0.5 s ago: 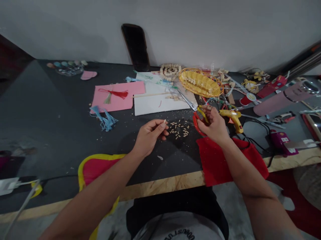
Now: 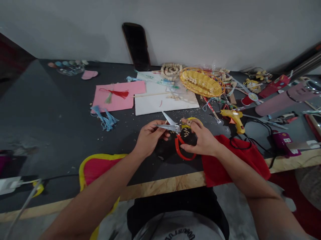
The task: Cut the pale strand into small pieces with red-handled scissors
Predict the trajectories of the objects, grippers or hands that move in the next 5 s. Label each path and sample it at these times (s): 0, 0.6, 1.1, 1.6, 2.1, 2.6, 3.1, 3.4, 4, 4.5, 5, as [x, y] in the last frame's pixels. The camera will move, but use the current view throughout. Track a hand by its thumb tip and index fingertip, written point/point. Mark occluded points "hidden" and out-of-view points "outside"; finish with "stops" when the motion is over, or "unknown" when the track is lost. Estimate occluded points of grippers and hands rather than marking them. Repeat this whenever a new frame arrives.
left hand: [168, 126]/[168, 126] [170, 128]/[169, 128] [171, 129]/[169, 129] [171, 130]/[170, 130] [172, 130]/[170, 131] [173, 134]/[169, 138] [173, 131]/[170, 131] [173, 133]/[171, 136] [174, 133]/[170, 131] [175, 134]/[170, 137] [175, 133]/[170, 132]
right hand: [182, 145]/[180, 120] [182, 145]/[179, 121] [182, 144]/[177, 124] [179, 144]/[176, 123] [178, 145]/[178, 124] [178, 148]/[176, 126] [178, 146]/[177, 126] [178, 148]/[177, 126] [178, 147]/[177, 127] [178, 150]/[176, 127] [178, 146]/[177, 126]

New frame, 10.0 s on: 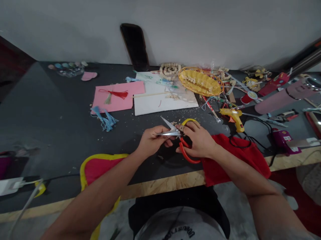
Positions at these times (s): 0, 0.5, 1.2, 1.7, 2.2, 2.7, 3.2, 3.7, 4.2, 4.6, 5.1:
scissors with red and yellow handles: [180, 134] [180, 136] [180, 135] [179, 134] [180, 135] [180, 136] [180, 135] [179, 135] [181, 138] [190, 123] [193, 118]
left hand: [173, 134]/[172, 137] [175, 135]/[171, 139] [174, 135]/[171, 138] [176, 133]/[171, 135] [176, 136]/[172, 139] [175, 133]/[173, 137] [175, 135]/[172, 139] [175, 134]/[172, 138] [175, 134]/[176, 139] [173, 132]/[174, 134] [145, 117]/[146, 118]
right hand: [177, 150]/[177, 127] [177, 151]/[175, 128] [177, 152]/[175, 127] [176, 149]/[176, 128] [177, 152]/[175, 128] [176, 151]/[176, 131] [176, 152]/[175, 128] [176, 150]/[176, 129] [177, 151]/[175, 137] [186, 133]/[186, 117] [190, 127]/[191, 112]

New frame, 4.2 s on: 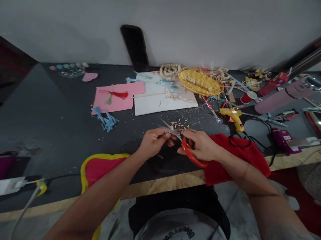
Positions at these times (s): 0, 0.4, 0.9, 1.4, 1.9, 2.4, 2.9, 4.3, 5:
scissors with red and yellow handles: [181, 138] [190, 122] [193, 118] [191, 118] [189, 119] [190, 118] [189, 119] [181, 132] [181, 131]
short pale strand piece: hidden [169, 130] [166, 126] [164, 122] [161, 119] [159, 119] hidden hidden hidden
left hand: [174, 134]/[176, 138] [173, 132]/[173, 133] [145, 117]/[146, 118] [159, 122]/[158, 124] [160, 121]/[163, 120] [160, 123]/[161, 119] [167, 127]/[168, 126] [167, 128]/[169, 129] [165, 131]/[167, 130]
right hand: [177, 151]/[175, 137] [186, 133]/[186, 117] [190, 126]/[191, 112] [189, 127]/[190, 112] [188, 127]/[188, 113] [187, 128]/[188, 113] [188, 128]/[187, 115] [182, 138]/[178, 126] [180, 141]/[178, 125]

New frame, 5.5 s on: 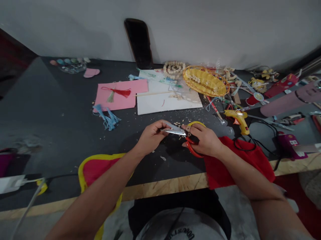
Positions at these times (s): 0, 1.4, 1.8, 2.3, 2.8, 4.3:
scissors with red and yellow handles: [186, 133] [189, 127] stops
left hand: [169, 131]/[172, 130] [165, 127]/[168, 128] [165, 127]/[166, 128] [168, 130]/[167, 126] [169, 128]/[169, 126] [163, 131]/[165, 130]
right hand: [183, 146]/[182, 127] [188, 134]/[186, 123] [188, 134]/[186, 122] [188, 134]/[186, 125] [186, 136]/[185, 125] [189, 134]/[187, 123]

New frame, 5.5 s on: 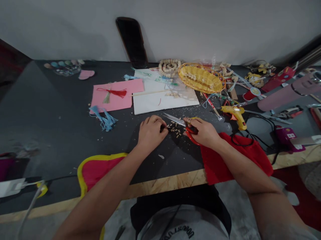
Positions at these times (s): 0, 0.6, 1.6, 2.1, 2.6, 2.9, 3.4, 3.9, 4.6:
scissors with red and yellow handles: [186, 125] [181, 129] [181, 129] [180, 132] stops
left hand: [164, 128]/[165, 128] [168, 127]/[168, 127] [170, 128]/[170, 126] [170, 133]/[172, 135] [170, 132]/[171, 135] [171, 135]/[173, 136] [172, 132]/[171, 133] [172, 136]/[173, 136] [172, 135]/[174, 135]
right hand: [185, 133]/[183, 121] [179, 142]/[179, 122] [178, 142]/[179, 123] [177, 145]/[177, 125] stops

